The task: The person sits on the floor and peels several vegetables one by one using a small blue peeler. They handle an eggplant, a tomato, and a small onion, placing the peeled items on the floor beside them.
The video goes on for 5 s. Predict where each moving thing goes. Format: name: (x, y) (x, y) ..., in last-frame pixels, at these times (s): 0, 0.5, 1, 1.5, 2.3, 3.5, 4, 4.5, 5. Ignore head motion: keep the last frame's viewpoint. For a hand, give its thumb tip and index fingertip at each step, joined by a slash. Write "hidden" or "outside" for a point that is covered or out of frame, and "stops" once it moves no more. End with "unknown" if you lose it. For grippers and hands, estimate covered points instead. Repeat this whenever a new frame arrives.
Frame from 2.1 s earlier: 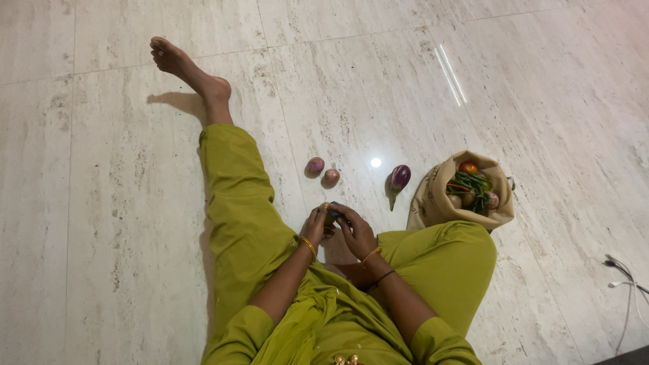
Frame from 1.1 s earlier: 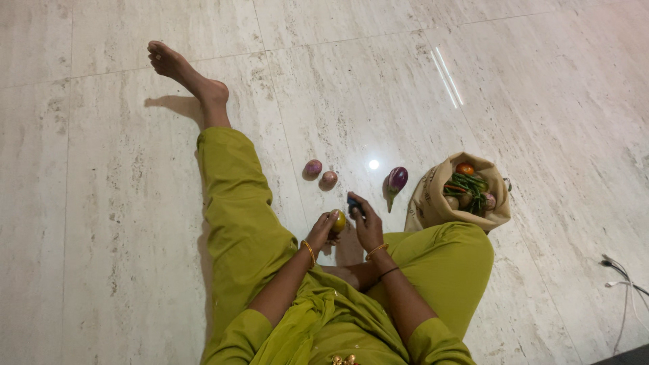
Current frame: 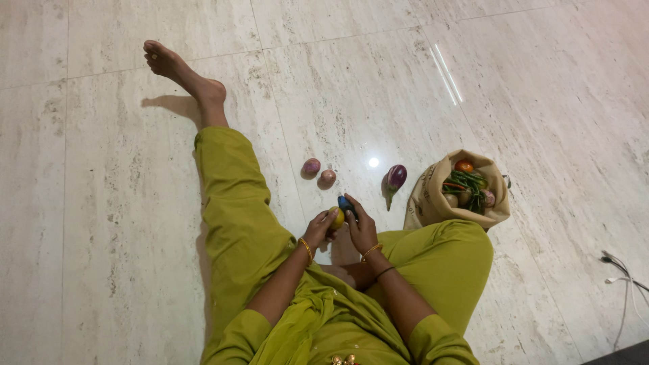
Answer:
yellow-green tomato: (336, 217) (328, 213) (330, 214) (330, 213) (329, 210) (330, 213) (338, 217) (322, 221) (321, 215)
left hand: (335, 211)/(338, 213) (324, 204)/(331, 208) (323, 204)/(333, 211) (327, 205)/(333, 212) (333, 213)/(324, 203) (339, 216)/(329, 201) (339, 216)/(332, 211) (320, 205)/(324, 211) (318, 201)/(320, 209)
right hand: (348, 211)/(347, 194) (343, 214)/(341, 195) (344, 214)/(342, 196) (345, 213)/(343, 195) (346, 212)/(345, 196) (347, 211)/(345, 195) (353, 210)/(349, 194) (342, 219)/(335, 203) (340, 211)/(335, 194)

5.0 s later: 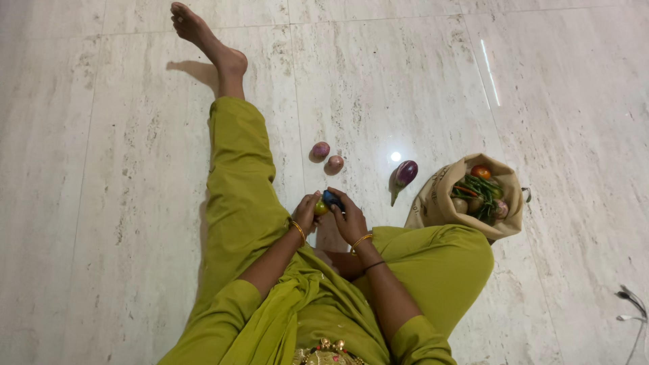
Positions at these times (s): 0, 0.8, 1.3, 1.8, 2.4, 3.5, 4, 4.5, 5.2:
small blue peeler: (332, 199) (337, 197) (333, 191) (320, 192) (320, 192) (338, 186) (323, 191) (323, 193) (319, 196)
yellow-green tomato: (320, 206) (324, 201) (323, 189) (323, 185) (322, 182) (332, 193) (321, 196) (315, 197) (315, 192)
left hand: (318, 192)/(321, 200) (324, 195)/(327, 198) (325, 192)/(327, 181) (323, 191)/(320, 173) (324, 188)/(320, 171) (327, 194)/(331, 179) (316, 187)/(322, 193) (302, 182)/(317, 204) (308, 185)/(320, 194)
right hand: (333, 206)/(330, 188) (336, 203)/(336, 185) (336, 199)/(332, 182) (329, 199)/(320, 182) (323, 198)/(320, 182) (340, 194)/(338, 176) (325, 199)/(323, 183) (322, 201)/(322, 183) (319, 205)/(318, 187)

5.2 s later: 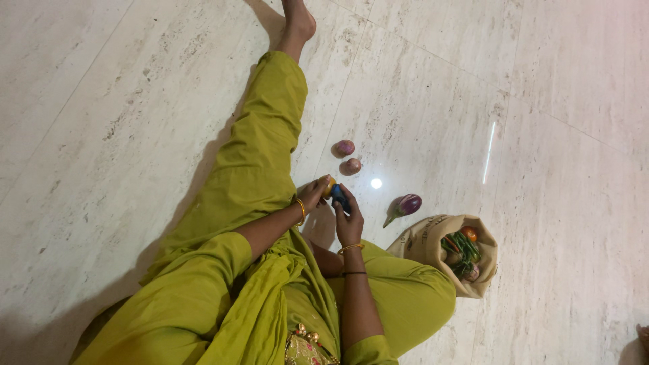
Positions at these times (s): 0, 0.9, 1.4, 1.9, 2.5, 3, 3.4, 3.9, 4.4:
small blue peeler: (340, 195) (342, 195) (346, 196) (353, 195) (343, 196) (352, 196) stops
left hand: (327, 177)/(330, 190) (332, 185)/(332, 188) (333, 187)/(332, 187) (340, 197)/(336, 187) (336, 209)/(329, 189) (341, 205)/(335, 185) (338, 207)/(333, 189) (343, 205)/(337, 189) (335, 187)/(334, 186)
right hand: (335, 202)/(343, 186) (341, 203)/(346, 186) (345, 204)/(350, 186) (352, 203)/(357, 185) (345, 204)/(345, 186) (349, 202)/(355, 186) (347, 203)/(352, 186) (351, 203)/(356, 184) (345, 203)/(353, 184)

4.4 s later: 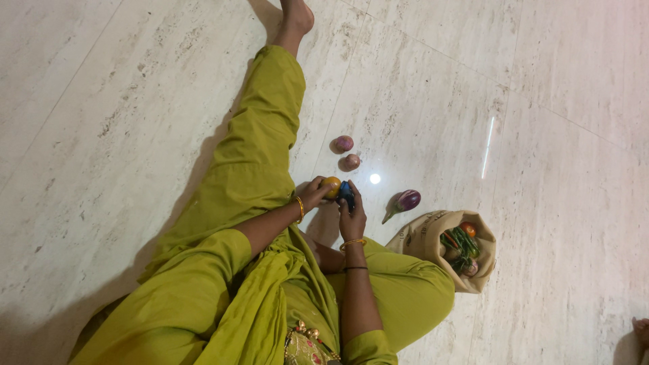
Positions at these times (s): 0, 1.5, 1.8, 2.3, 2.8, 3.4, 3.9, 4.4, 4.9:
small blue peeler: (347, 193) (348, 192) (340, 191) (354, 192) (344, 191) (347, 191) (346, 191) (333, 192) (355, 192)
left hand: (332, 184)/(331, 183) (337, 193)/(331, 187) (332, 182)/(327, 179) (340, 200)/(335, 187) (337, 202)/(333, 185) (335, 184)/(332, 182) (334, 184)/(335, 185) (330, 180)/(327, 177) (334, 186)/(337, 184)

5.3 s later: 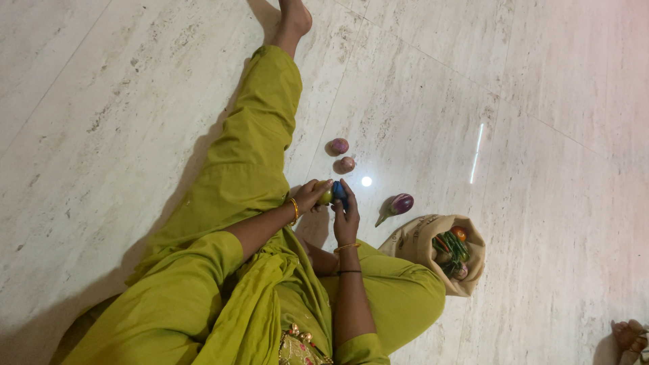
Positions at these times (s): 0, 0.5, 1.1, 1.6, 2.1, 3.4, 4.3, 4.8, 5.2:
small blue peeler: (340, 192) (342, 192) (339, 193) (342, 193) (348, 192) (361, 198) (337, 200) (346, 202) (351, 199)
yellow-green tomato: (324, 195) (327, 195) (323, 190) (325, 208) (327, 208) (318, 170) (330, 173) stops
left hand: (330, 183)/(326, 191) (329, 183)/(329, 191) (324, 176)/(323, 183) (339, 201)/(331, 205) (337, 214)/(333, 206) (316, 185)/(310, 158) (440, 257)/(459, 249) (443, 236)/(458, 237) (429, 235)/(446, 234)
right hand: (337, 200)/(342, 182) (340, 200)/(346, 182) (338, 200)/(343, 183) (341, 200)/(345, 184) (346, 198)/(354, 183) (359, 203)/(366, 190) (336, 205)/(343, 189) (347, 210)/(349, 191) (351, 207)/(354, 188)

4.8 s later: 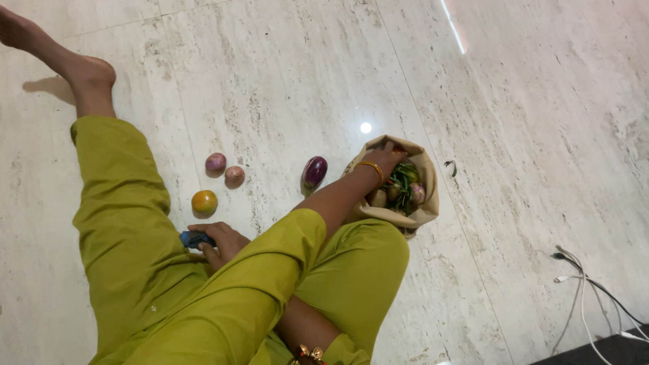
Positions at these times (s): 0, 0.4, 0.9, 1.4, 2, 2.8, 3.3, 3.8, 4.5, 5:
small blue peeler: (195, 239) (201, 231) (213, 225) (228, 218) (245, 209) (243, 215) (244, 216) (237, 218) stops
red-orange tomato: (396, 156) (392, 159) (386, 163) (257, 179) (249, 200) (257, 219) (247, 211) (248, 211) (260, 216) (251, 206)
left hand: (390, 166)/(407, 155) (382, 171)/(401, 157) (382, 174)/(395, 150) (249, 155)/(274, 175) (244, 197)/(248, 197) (258, 220)/(261, 207) (249, 209)/(254, 198) (249, 209)/(246, 205) (261, 213)/(257, 207) (255, 210)/(256, 194)
right hand: (201, 246)/(191, 227) (208, 239)/(198, 219) (218, 233)/(212, 214) (241, 228)/(244, 213) (243, 220)/(246, 198) (248, 223)/(240, 205) (249, 226)/(243, 207) (246, 228)/(235, 209) (251, 224)/(241, 207) (247, 228)/(239, 210)

